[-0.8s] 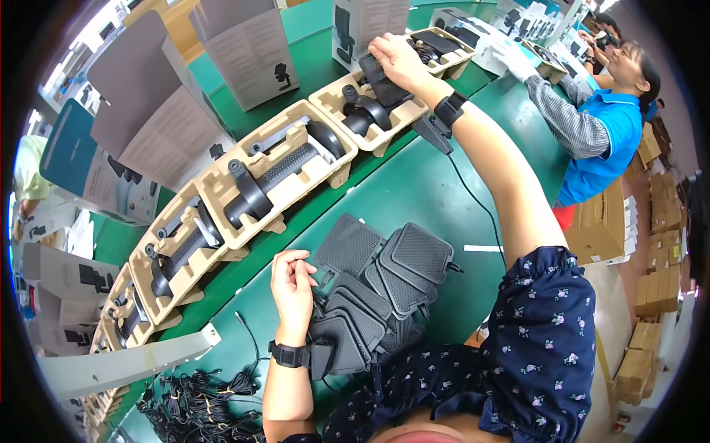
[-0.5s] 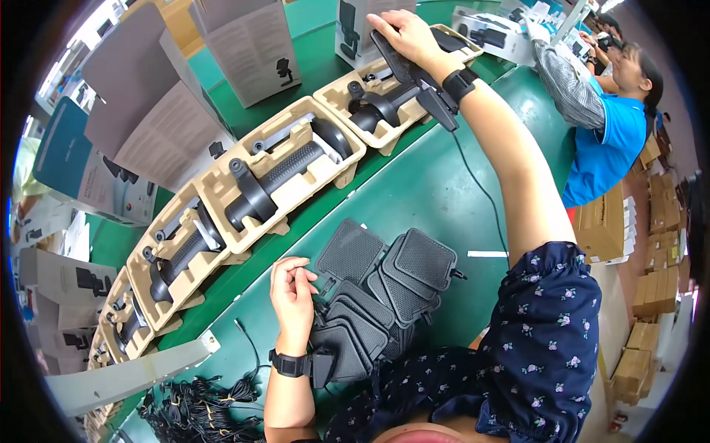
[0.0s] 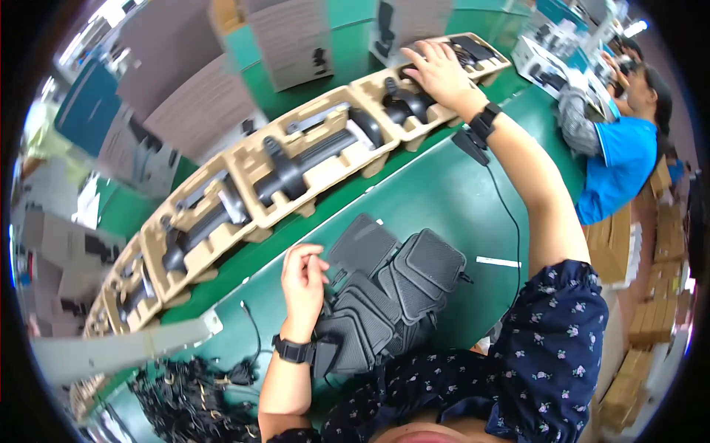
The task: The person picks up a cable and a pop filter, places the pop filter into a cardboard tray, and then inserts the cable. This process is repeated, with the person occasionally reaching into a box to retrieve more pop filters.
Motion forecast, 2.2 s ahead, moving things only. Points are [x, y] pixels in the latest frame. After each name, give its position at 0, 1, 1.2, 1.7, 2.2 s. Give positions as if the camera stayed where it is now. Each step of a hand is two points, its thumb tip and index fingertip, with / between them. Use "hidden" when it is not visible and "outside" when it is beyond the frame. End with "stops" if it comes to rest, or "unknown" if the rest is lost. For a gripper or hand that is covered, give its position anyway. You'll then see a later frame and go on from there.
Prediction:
flat black pop filter: [419, 73] [431, 83] stops
bundled black cable: hidden [222, 335] [267, 307] [338, 251] [386, 130]
left hand: [316, 257]/[320, 251] [321, 239]/[322, 232] [328, 242]/[324, 231] [289, 271]/[290, 258] [276, 260]/[274, 246]
right hand: [410, 71]/[408, 48] [228, 344]/[226, 325] [258, 301]/[256, 294] [337, 225]/[339, 246] [385, 135]/[387, 114]

